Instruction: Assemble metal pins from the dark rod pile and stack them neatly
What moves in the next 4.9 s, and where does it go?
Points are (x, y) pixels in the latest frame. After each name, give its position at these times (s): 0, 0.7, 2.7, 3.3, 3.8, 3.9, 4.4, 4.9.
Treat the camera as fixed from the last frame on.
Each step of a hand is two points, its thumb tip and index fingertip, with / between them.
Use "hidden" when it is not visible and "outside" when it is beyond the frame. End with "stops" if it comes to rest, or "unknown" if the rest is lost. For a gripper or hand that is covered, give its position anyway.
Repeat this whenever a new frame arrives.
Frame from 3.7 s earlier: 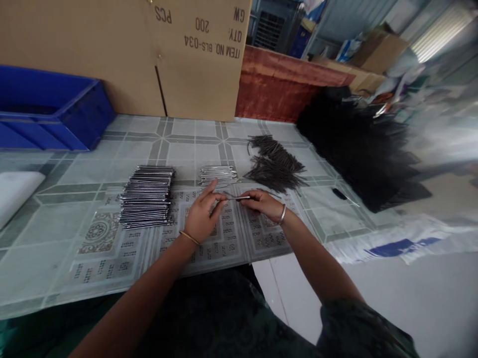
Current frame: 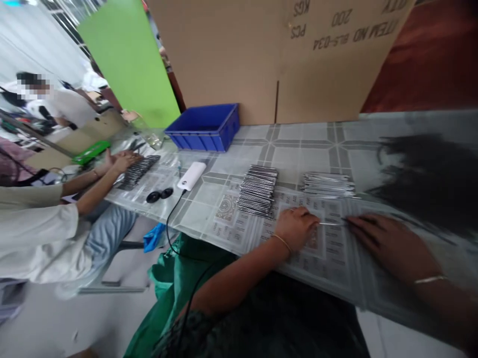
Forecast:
silver metal pin: (329, 224) (336, 218) (317, 209) hidden hidden hidden hidden hidden
thin dark sleeve: (354, 223) (371, 217) (323, 213) (249, 187) hidden hidden hidden hidden
silver metal pin: hidden hidden hidden hidden hidden hidden (315, 195) (328, 209)
thin dark sleeve: hidden hidden hidden hidden hidden hidden (382, 225) (373, 218)
left hand: (322, 225)/(318, 223) (321, 220)/(317, 219) (318, 227)/(315, 203) (248, 194)/(242, 182) (269, 200)/(261, 180) (290, 206)/(297, 193) (304, 201)/(303, 199) (305, 213)/(313, 207)
right hand: (360, 232)/(349, 223) (370, 222)/(358, 215) (306, 213)/(306, 213) (245, 188)/(243, 187) (392, 210)/(387, 202) (397, 218)/(389, 212) (379, 226)/(364, 217) (358, 217)/(354, 213)

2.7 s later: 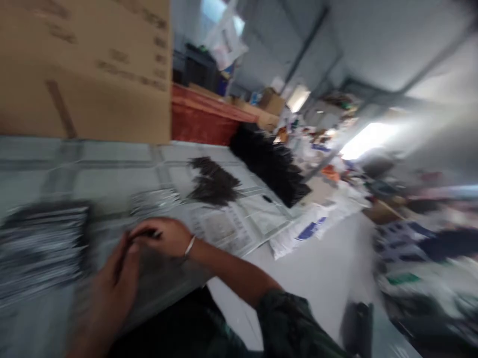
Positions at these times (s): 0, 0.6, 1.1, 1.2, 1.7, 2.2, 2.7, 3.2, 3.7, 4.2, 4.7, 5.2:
thin dark sleeve: (149, 235) (1, 260) hidden hidden hidden hidden hidden hidden hidden hidden hidden hidden
silver metal pin: hidden hidden hidden hidden (146, 219) (163, 226) (164, 227) (153, 232) (58, 242) hidden hidden hidden
thin dark sleeve: hidden hidden hidden hidden (198, 220) (193, 218) (191, 219) (174, 228) (72, 239) hidden hidden hidden
left hand: (146, 253)/(139, 229) outside (61, 259)/(28, 236) (108, 247)/(116, 227) (133, 231)/(135, 228) (141, 242)/(150, 232) (142, 243)/(152, 232) (154, 235)/(152, 225) outside outside outside outside
right hand: (132, 245)/(131, 245) outside (201, 208)/(198, 203) (205, 211)/(202, 209) (197, 221)/(189, 220) (185, 222)/(182, 220) (182, 224)/(179, 221) (168, 234)/(164, 232) (33, 251)/(36, 250) (78, 226)/(103, 206) (34, 280)/(67, 225) (41, 296)/(44, 259)

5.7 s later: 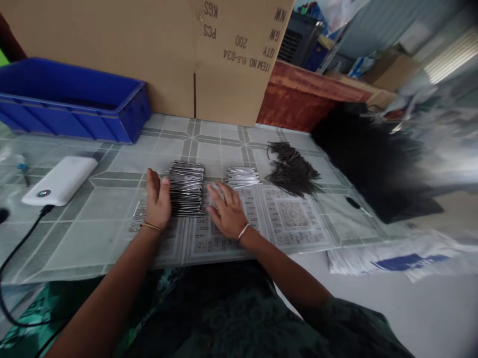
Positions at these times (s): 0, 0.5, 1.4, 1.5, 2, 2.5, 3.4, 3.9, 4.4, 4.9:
silver metal pin: hidden hidden (245, 197) (246, 198) (248, 198) (248, 199) (248, 201) (221, 193) hidden hidden
thin dark sleeve: hidden hidden (280, 187) (283, 182) (273, 199) (273, 201) (266, 205) (231, 195) hidden hidden
left hand: (169, 180)/(151, 170) (225, 195)/(227, 182) (237, 202)/(235, 201) (238, 202)/(236, 202) (239, 202)/(237, 202) (239, 202)/(237, 202) (241, 204)/(242, 201) (221, 199)/(216, 190) (157, 180)/(159, 173) (163, 180)/(161, 172)
right hand: (209, 207)/(209, 186) (279, 197)/(278, 187) (280, 188)/(278, 187) (283, 183)/(279, 180) (269, 200)/(263, 197) (267, 201)/(262, 198) (261, 205)/(257, 201) (221, 195)/(219, 195) (171, 191)/(174, 176) (195, 195)/(206, 172)

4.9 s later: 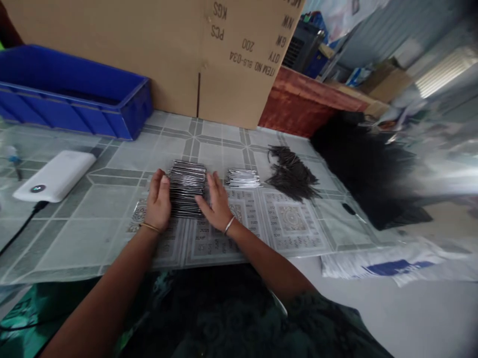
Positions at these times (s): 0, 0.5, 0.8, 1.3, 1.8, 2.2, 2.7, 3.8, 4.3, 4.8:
silver metal pin: hidden hidden hidden (248, 197) (249, 198) (250, 197) (250, 198) (233, 193) hidden hidden
thin dark sleeve: hidden hidden hidden (284, 194) (269, 200) (271, 199) (271, 200) (247, 196) hidden hidden
left hand: (166, 180)/(163, 171) (236, 201)/(240, 194) (237, 195)/(234, 192) (237, 202)/(236, 200) (237, 203)/(239, 200) (237, 202)/(239, 200) (237, 203)/(239, 201) (237, 197)/(231, 190) (166, 187)/(156, 175) (174, 183)/(160, 170)
right hand: (197, 196)/(208, 173) (279, 198)/(276, 190) (281, 197)/(278, 195) (284, 197)/(279, 193) (263, 201)/(262, 195) (264, 200)/(263, 195) (265, 201)/(262, 195) (239, 197)/(234, 188) (169, 188)/(163, 177) (186, 195)/(184, 174)

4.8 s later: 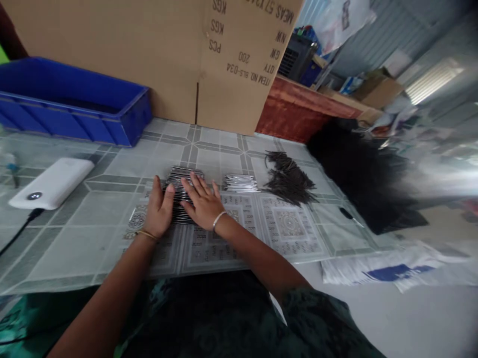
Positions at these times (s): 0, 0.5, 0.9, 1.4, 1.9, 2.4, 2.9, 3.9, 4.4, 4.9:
silver metal pin: hidden hidden hidden (244, 200) (240, 205) (242, 204) (243, 205) (244, 205) (244, 207) (227, 204)
thin dark sleeve: hidden hidden hidden hidden (265, 203) (310, 185) (265, 208) (264, 207) (262, 210) (238, 207)
left hand: (171, 189)/(158, 175) (245, 206)/(246, 197) (246, 198)/(243, 194) (237, 205)/(237, 202) (233, 208)/(231, 205) (233, 208)/(233, 206) (234, 209)/(233, 207) (235, 209)/(235, 208) (232, 212)/(236, 208) (226, 202)/(222, 195)
right hand: (183, 200)/(182, 180) (278, 207)/(274, 200) (282, 203)/(277, 200) (285, 204)/(280, 200) (270, 205)/(263, 201) (310, 183)/(312, 185) (258, 208)/(253, 204) (259, 207)/(254, 204) (257, 210)/(252, 207) (231, 205)/(230, 206)

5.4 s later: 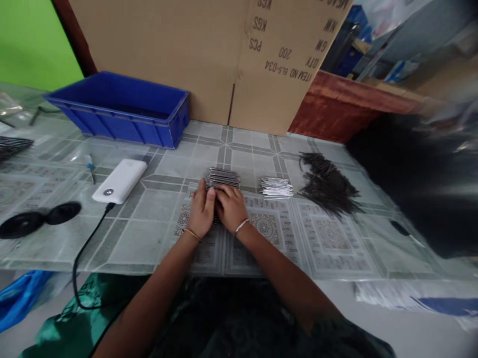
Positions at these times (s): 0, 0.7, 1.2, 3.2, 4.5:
thin dark sleeve: hidden hidden hidden (357, 176) (310, 215)
left hand: (211, 191)/(205, 178) (213, 190)/(204, 177) (257, 206)/(258, 194) (273, 216)/(270, 215) (272, 217)/(268, 216)
right hand: (213, 199)/(208, 191) (243, 200)/(255, 180) (315, 205)/(311, 201) (362, 168)/(356, 163) (300, 215)/(298, 209)

